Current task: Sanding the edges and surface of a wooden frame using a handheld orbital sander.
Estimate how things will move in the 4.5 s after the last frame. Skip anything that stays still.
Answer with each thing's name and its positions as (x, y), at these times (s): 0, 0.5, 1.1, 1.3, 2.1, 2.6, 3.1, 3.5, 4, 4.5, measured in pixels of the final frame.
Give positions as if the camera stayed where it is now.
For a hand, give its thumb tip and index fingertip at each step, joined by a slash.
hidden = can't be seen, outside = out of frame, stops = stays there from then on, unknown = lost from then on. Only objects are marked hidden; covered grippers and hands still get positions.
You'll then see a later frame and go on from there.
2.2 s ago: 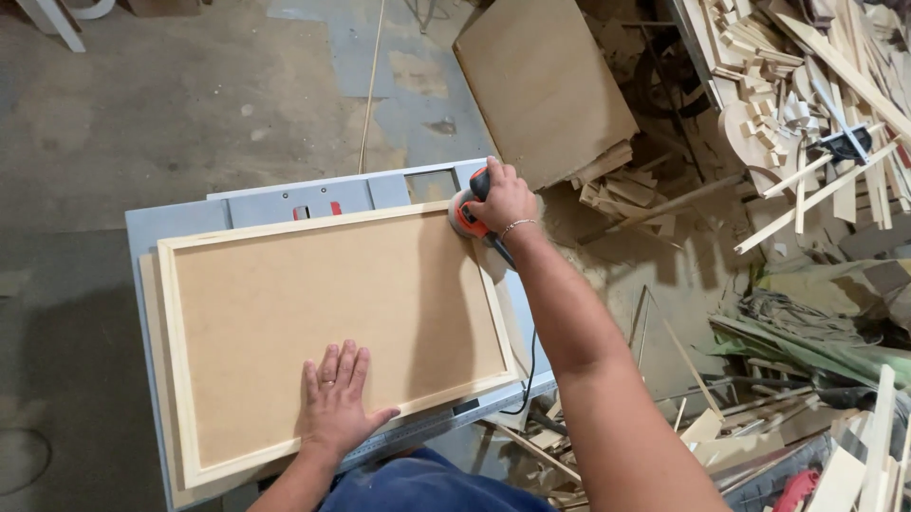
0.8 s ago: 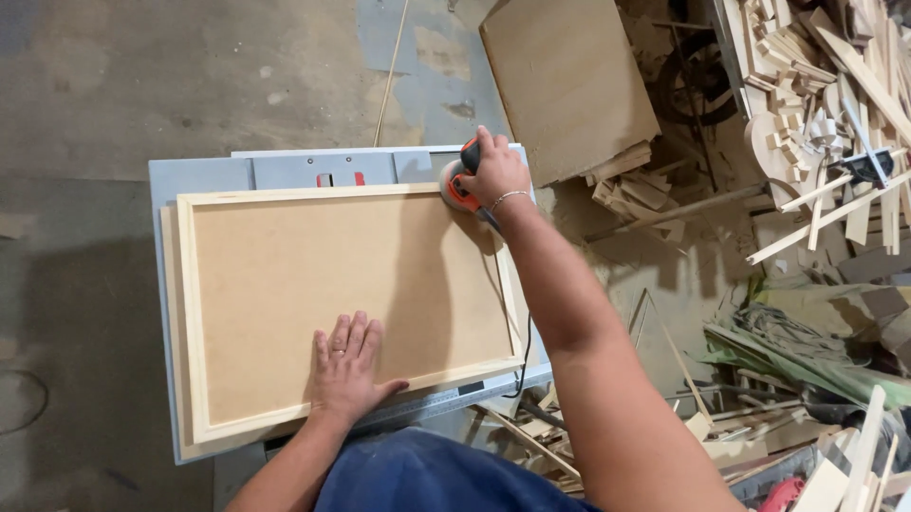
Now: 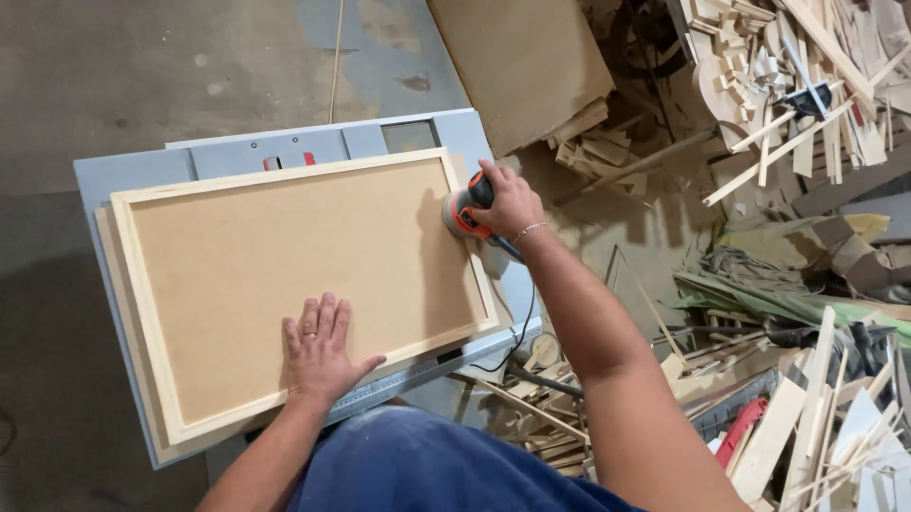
orange and black orbital sander: (468, 209) (486, 269) (479, 335) (456, 345) (488, 329) (489, 281) (466, 216) (458, 166) (422, 147) (332, 160)
right hand: (473, 215)/(483, 162) (491, 283)/(501, 230) (482, 353)/(495, 299) (458, 365)/(473, 310) (488, 340)/(513, 292) (487, 291)/(510, 241) (465, 221)/(483, 170) (460, 166)/(475, 117) (424, 145)/(433, 92) (332, 167)/(329, 105)

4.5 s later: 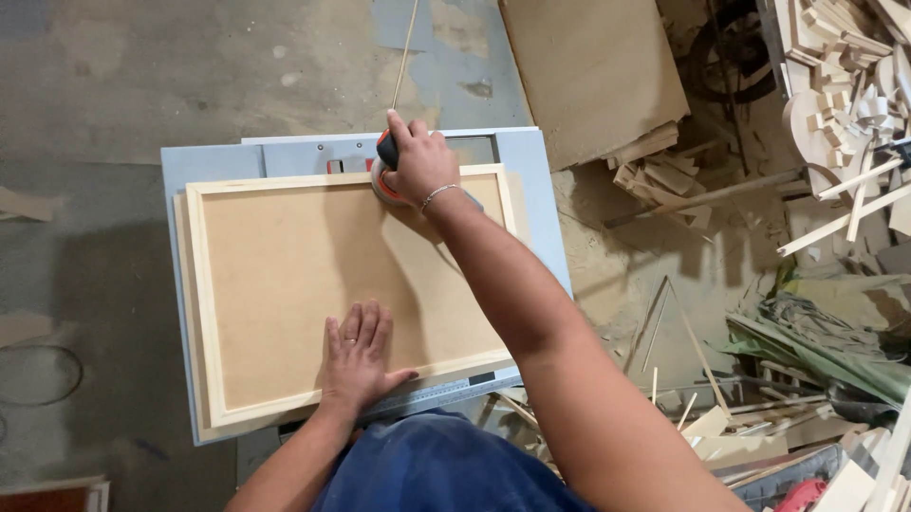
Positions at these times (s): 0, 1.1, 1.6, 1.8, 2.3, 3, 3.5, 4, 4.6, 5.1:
orange and black orbital sander: (389, 171) (492, 165) (515, 214) (521, 247) (538, 335) (459, 378) (387, 396) (483, 375) (533, 342) (527, 272)
wooden frame with MDF panel: (357, 289) (359, 288) (352, 285) (349, 286) (350, 284) (342, 287) (338, 290) (342, 286) (352, 285) (352, 283)
left hand: (414, 377)/(388, 311) (416, 373)/(386, 311) (413, 372)/(386, 312) (413, 374)/(386, 313) (416, 378)/(389, 317) (383, 355)/(379, 313) (371, 351)/(368, 310) (408, 370)/(380, 316) (415, 381)/(390, 322) (415, 379)/(389, 319)
right hand: (387, 177)/(393, 116) (494, 162)/(511, 111) (516, 218)/(533, 166) (525, 257)/(540, 202) (545, 350)/(560, 297) (459, 398)/(477, 343) (388, 423)/(393, 365) (484, 396)/(506, 342) (534, 356)/(558, 305) (530, 281)/(550, 230)

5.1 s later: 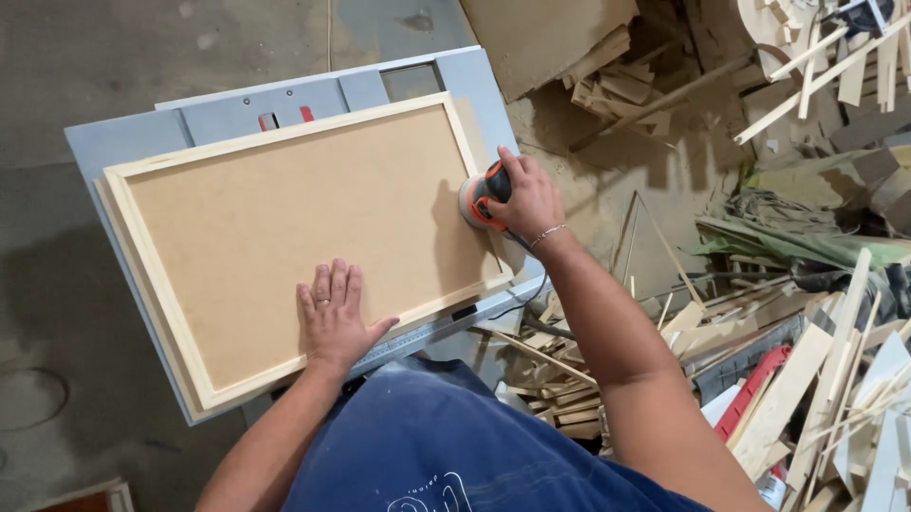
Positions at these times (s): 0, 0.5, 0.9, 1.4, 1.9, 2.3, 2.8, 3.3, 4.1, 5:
orange and black orbital sander: (485, 196) (459, 129) (445, 97) (361, 105) (313, 123) (377, 106) (446, 101) (449, 110) (482, 201) (480, 305)
wooden frame with MDF panel: (309, 239) (316, 245) (319, 248) (319, 255) (321, 253) (321, 253) (316, 251) (314, 249) (306, 248) (303, 252)
left hand: (394, 322)/(355, 270) (396, 325)/(356, 270) (397, 321)/(356, 271) (397, 322)/(354, 270) (397, 322)/(350, 268) (397, 321)/(350, 269) (395, 323)/(349, 272) (394, 324)/(350, 272) (391, 327)/(350, 277) (360, 318)/(347, 275)
right hand: (489, 206)/(502, 149) (463, 131)/(474, 72) (452, 88)/(458, 28) (362, 106)/(357, 38) (318, 124)/(299, 56) (381, 109)/(376, 43) (452, 91)/(458, 35) (456, 103)/(460, 44) (488, 208)/(496, 150) (484, 321)/(496, 267)

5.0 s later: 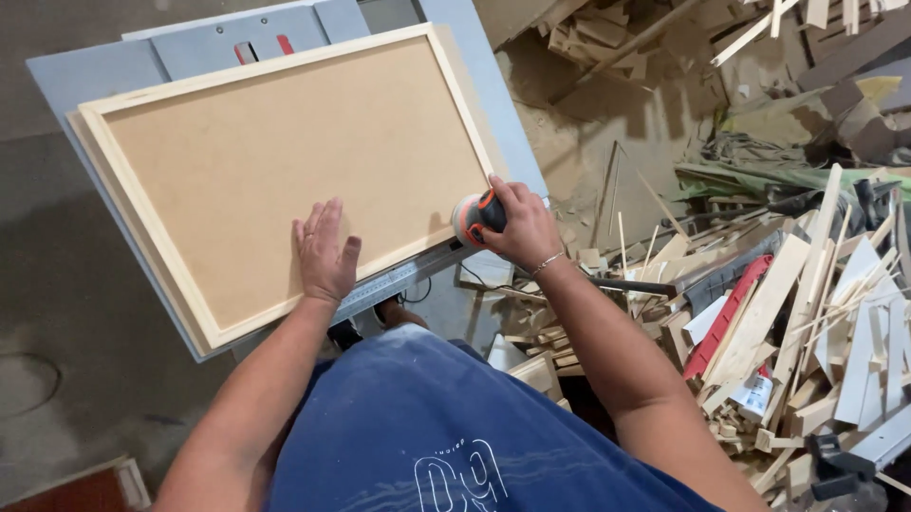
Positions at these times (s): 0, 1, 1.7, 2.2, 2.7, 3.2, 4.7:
orange and black orbital sander: (478, 218) (400, 253) (515, 206) (489, 142) (453, 52) (431, 9) (340, 28)
wooden frame with MDF panel: (295, 174) (295, 180) (302, 177) (299, 173) (312, 179) (320, 184) (318, 188)
left hand: (360, 238)/(341, 200) (365, 239)/(335, 200) (398, 260)/(357, 208) stops
right hand: (483, 233)/(491, 178) (406, 277)/(403, 222) (521, 219)/(538, 168) (493, 151)/(505, 94) (454, 57)/outside (435, 4)/outside (342, 38)/outside

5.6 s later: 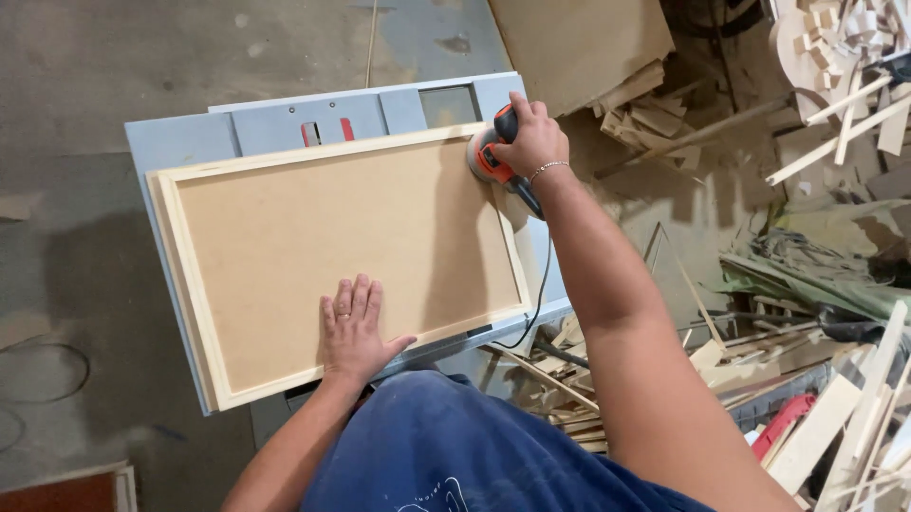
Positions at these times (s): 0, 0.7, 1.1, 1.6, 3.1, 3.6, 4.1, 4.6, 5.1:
orange and black orbital sander: (492, 151) (528, 259) (532, 315) (490, 336) (193, 431) (292, 387) (426, 351) (517, 317) (530, 267)
wooden frame with MDF panel: (343, 257) (340, 253) (342, 260) (357, 255) (321, 268) (318, 264) (322, 257) (340, 254) (354, 251)
left hand: (413, 338)/(376, 282) (417, 344)/(382, 289) (419, 345)/(385, 290) (310, 301)/(299, 264) (236, 332)/(212, 283) (237, 337)/(211, 283) (237, 340)/(210, 282) (249, 340)/(220, 284) (259, 338)/(231, 282)
right hand: (500, 149)/(512, 97) (531, 269)/(548, 215) (536, 330)/(556, 277) (495, 355)/(507, 301) (205, 455)/(177, 397) (296, 411)/(304, 352) (422, 359)/(458, 312) (514, 323)/(551, 280) (531, 275)/(554, 226)

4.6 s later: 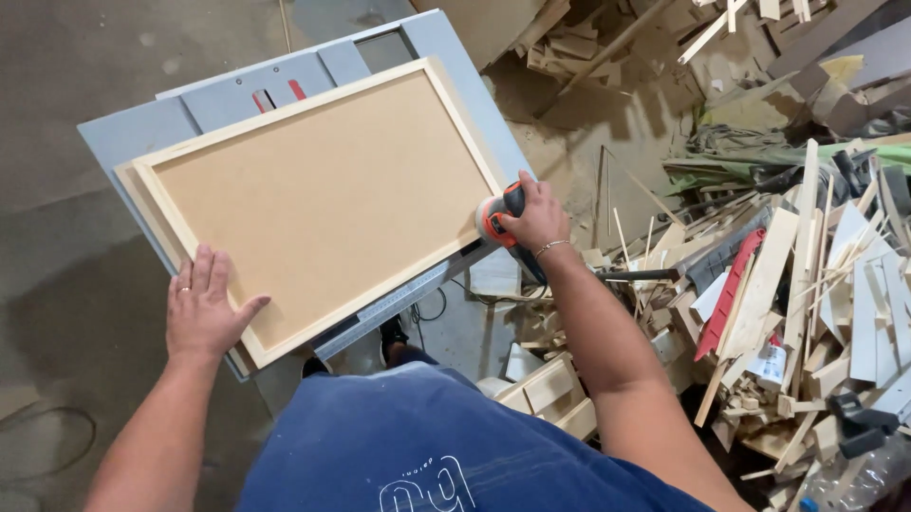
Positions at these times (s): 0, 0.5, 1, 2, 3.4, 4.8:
orange and black orbital sander: (501, 215) (500, 169) (468, 114) (512, 157) (547, 197) (553, 206)
wooden frame with MDF panel: (326, 203) (337, 203) (347, 206) (324, 200) hidden (334, 194)
left hand: (266, 299)/(222, 257) (274, 297)/(231, 255) (276, 296)/(235, 254) (308, 120)/(286, 124) unknown
right hand: (500, 219)/(521, 174) (503, 175)/(511, 126) (470, 116)/(475, 63) (512, 170)/(515, 125) (551, 199)/(566, 149) (562, 212)/(557, 155)

